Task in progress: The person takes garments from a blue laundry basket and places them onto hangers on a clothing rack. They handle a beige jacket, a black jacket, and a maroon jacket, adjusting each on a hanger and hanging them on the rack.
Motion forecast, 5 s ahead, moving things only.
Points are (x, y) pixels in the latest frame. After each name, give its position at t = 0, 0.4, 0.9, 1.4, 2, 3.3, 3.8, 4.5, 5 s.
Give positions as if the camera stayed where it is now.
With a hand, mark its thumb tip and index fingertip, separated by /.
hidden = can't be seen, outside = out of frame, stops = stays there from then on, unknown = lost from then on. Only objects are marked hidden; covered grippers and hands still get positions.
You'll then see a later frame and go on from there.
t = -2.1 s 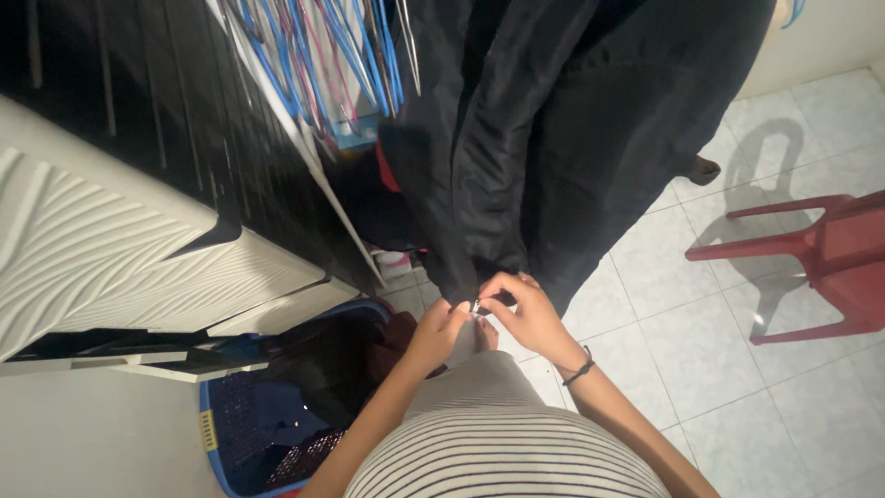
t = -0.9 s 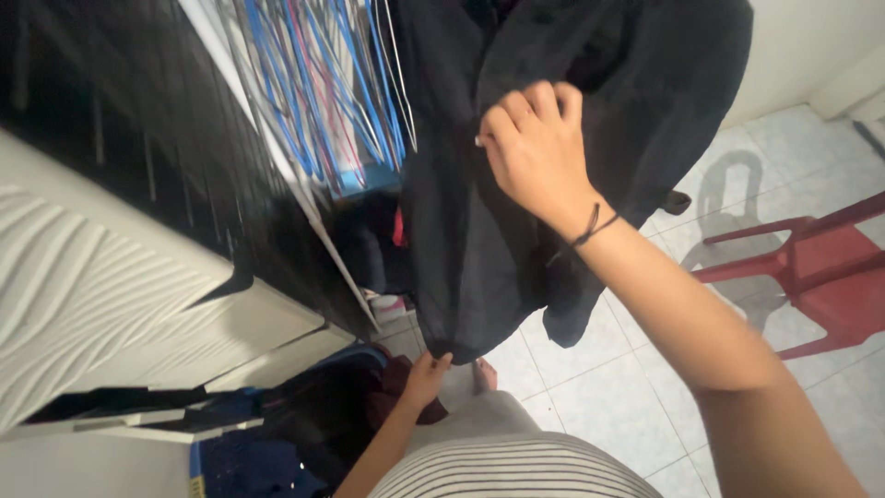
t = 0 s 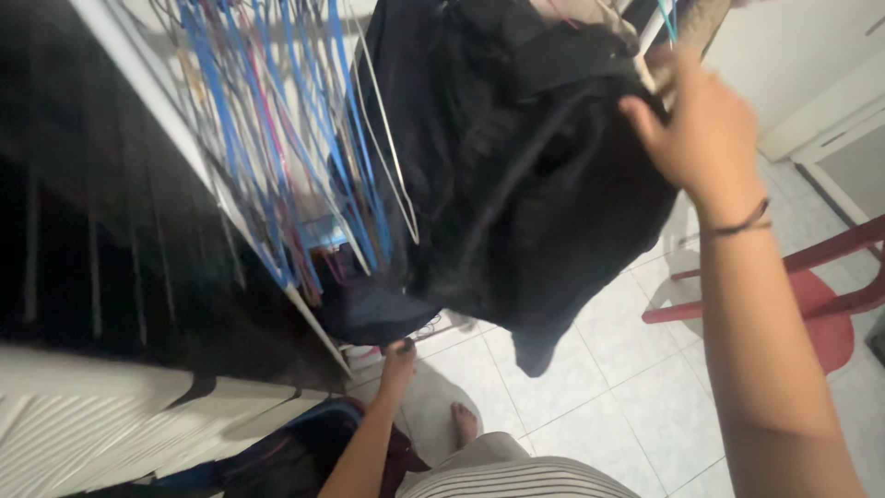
black jacket: (519, 173) (521, 171) (517, 174) (546, 190) (512, 189) (493, 161) (495, 158) (526, 188) (523, 187)
left hand: (423, 349)/(423, 328) (477, 178)/(464, 145) (605, 39)/(583, 55) (582, 21)/(567, 29) (537, 11)/(539, 32) (470, 231)/(474, 230) (433, 184)/(413, 182) (433, 322)/(411, 309) (434, 354)/(420, 332)
right hand: (623, 105)/(659, 61) (628, 203)/(688, 177) (553, 226)/(609, 212) (722, 260)/(755, 256) (693, 194)/(704, 148) (547, 254)/(555, 254) (566, 245)/(576, 248) (619, 241)/(660, 207) (434, 339)/(409, 313)

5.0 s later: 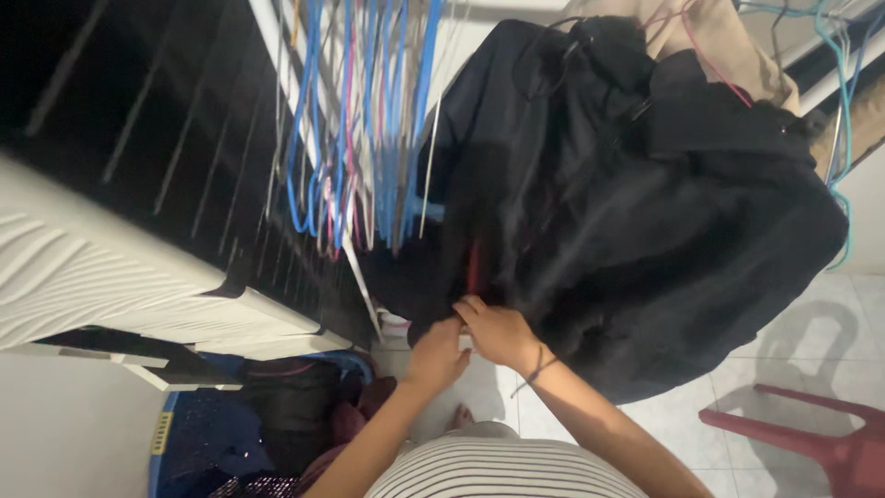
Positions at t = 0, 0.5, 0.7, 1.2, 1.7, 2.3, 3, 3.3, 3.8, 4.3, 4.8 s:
black jacket: (622, 221) (639, 210) (639, 206) (632, 209) (631, 195) (615, 217) (603, 203) (603, 203) (584, 199) (594, 207) (589, 198)
left hand: (467, 353)/(461, 326) (458, 345)/(454, 334) (468, 347)/(462, 340) (462, 351)/(458, 343) (456, 360)/(453, 349) (407, 338)/(406, 326) (431, 385)/(420, 343) (430, 387)/(416, 344) (407, 408)/(401, 365) (426, 406)/(418, 362) (449, 370)/(435, 334)
right hand: (472, 340)/(457, 306) (476, 336)/(464, 331) (483, 325)/(472, 323) (463, 350)/(465, 331) (472, 330)/(471, 326) (525, 212)/(519, 199) (606, 355)/(607, 330) (532, 327)/(530, 319) (504, 273)/(541, 263) (527, 299)/(576, 290) (482, 291)/(488, 292)

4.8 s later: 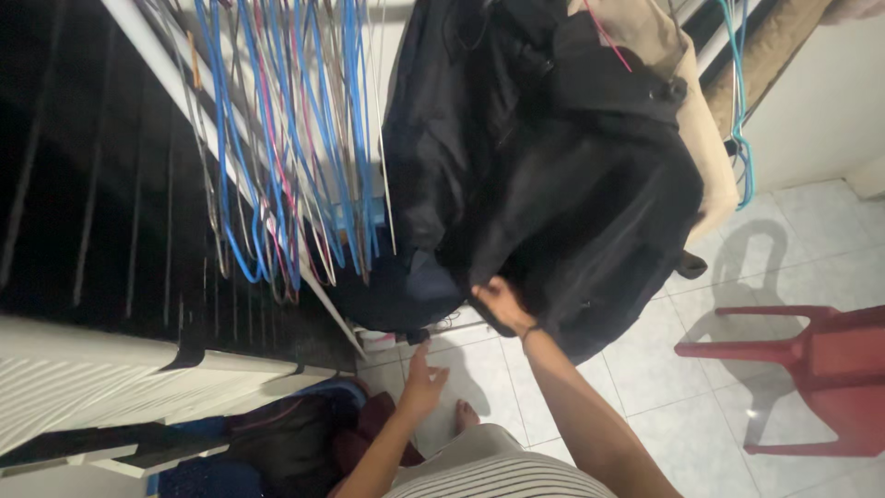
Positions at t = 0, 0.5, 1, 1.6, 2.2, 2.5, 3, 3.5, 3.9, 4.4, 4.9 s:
black jacket: (553, 173) (556, 196) (565, 205) (565, 209) (515, 239) stops
maroon jacket: (365, 436) (365, 436) (365, 436) (365, 436) (365, 436) (365, 436) (365, 436) outside outside outside (347, 475)
left hand: (450, 367)/(429, 334) (425, 349)/(455, 349) (447, 375)/(462, 371) (460, 373)/(458, 366) (429, 393)/(411, 381) (345, 462)/(349, 455) outside outside outside outside outside
right hand: (467, 283)/(472, 283) (476, 313)/(472, 315) (467, 372)/(471, 363) (518, 293)/(522, 292) (493, 324)/(493, 314) (406, 480)/(397, 474) outside outside/(313, 490) outside outside (399, 313)/(389, 309)

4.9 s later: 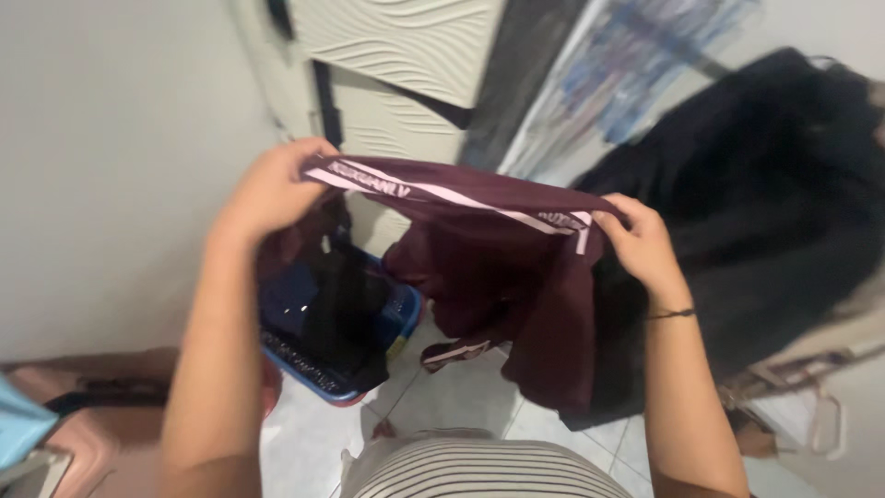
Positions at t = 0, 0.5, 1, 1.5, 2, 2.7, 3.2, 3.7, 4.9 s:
maroon jacket: (491, 270) (561, 283) (561, 381) (531, 340) (554, 314) (469, 314) (485, 282) (531, 297) (512, 276)
white wire hanger: (767, 45) (767, 45) (767, 45) (767, 45) (767, 45) (678, 70) (709, 190) (643, 197) (684, 344)
left hand: (338, 177)/(338, 169) (504, 318)/(504, 309) (530, 325)/(550, 331) (491, 285)/(491, 253) (489, 276)/(503, 246) (476, 277)/(498, 267) (492, 238)/(509, 215) (599, 272)/(607, 265) (558, 206)/(588, 211)
right hand: (595, 214)/(588, 209) (658, 198)/(641, 184) (569, 291)/(551, 277) (607, 352)/(604, 338) (652, 290)/(638, 287) (686, 35)/(674, 56) (688, 245)/(722, 222) (596, 285)/(598, 264) (694, 405)/(675, 373)

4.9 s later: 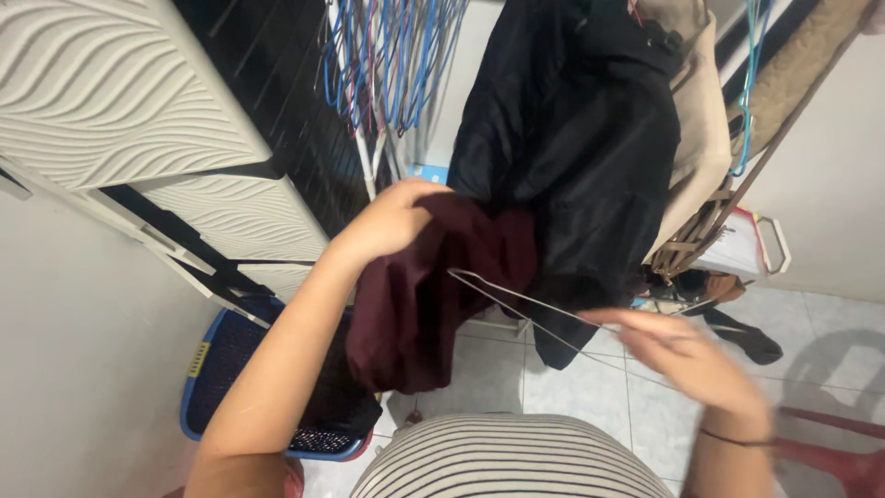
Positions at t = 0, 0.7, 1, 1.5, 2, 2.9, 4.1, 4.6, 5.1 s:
maroon jacket: (429, 290) (453, 280) (447, 278) (400, 271) (436, 286) (475, 271) (518, 268) (534, 282) (551, 317)
white wire hanger: (567, 321) (529, 287) (504, 239) (365, 183) (413, 240) (467, 235) (498, 182) (490, 249) (495, 302)
left hand: (428, 215)/(458, 204) (464, 247)/(483, 219) (406, 221)/(424, 181) (256, 206)/(254, 155) (333, 246)/(336, 220) (385, 238)/(387, 206) (431, 215)/(439, 181) (452, 190)/(466, 176) (581, 240)/(620, 220)
right hand: (623, 338)/(597, 317) (509, 255)/(510, 242) (574, 264)/(559, 249) (549, 267)/(524, 265) (560, 184)/(539, 176) (593, 181)/(579, 160) (620, 248)/(624, 232) (665, 290)/(663, 274) (671, 316)/(669, 307)

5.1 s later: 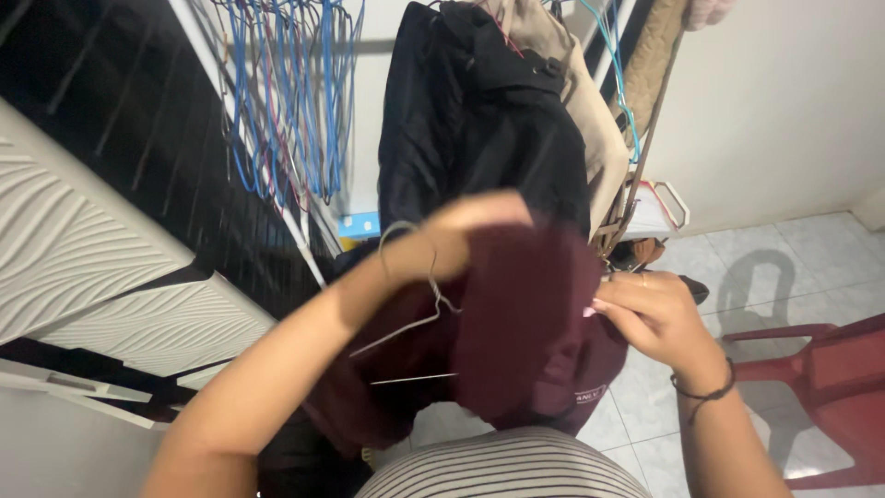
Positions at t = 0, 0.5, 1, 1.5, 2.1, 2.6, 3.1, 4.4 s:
maroon jacket: (498, 332) (495, 348) (589, 316) (617, 315) (541, 332) (489, 241) (467, 200) (515, 174)
white wire hanger: (440, 332) (495, 292) (497, 255) (543, 215) (548, 262) (496, 126) (423, 29) (429, 59)
left hand: (505, 256)/(532, 230) (468, 284)/(479, 270) (497, 367)/(492, 290) (467, 311)/(462, 299) (393, 224)/(412, 230) (458, 170)/(454, 150) (414, 132)/(397, 109) (424, 246)/(413, 231)
right hand: (599, 303)/(595, 296) (694, 297)/(690, 285) (672, 267)/(667, 257) (763, 238)/(753, 235) (707, 273)/(706, 260) (618, 167)/(613, 160) (522, 63)/(524, 55) (458, 150)/(502, 142)

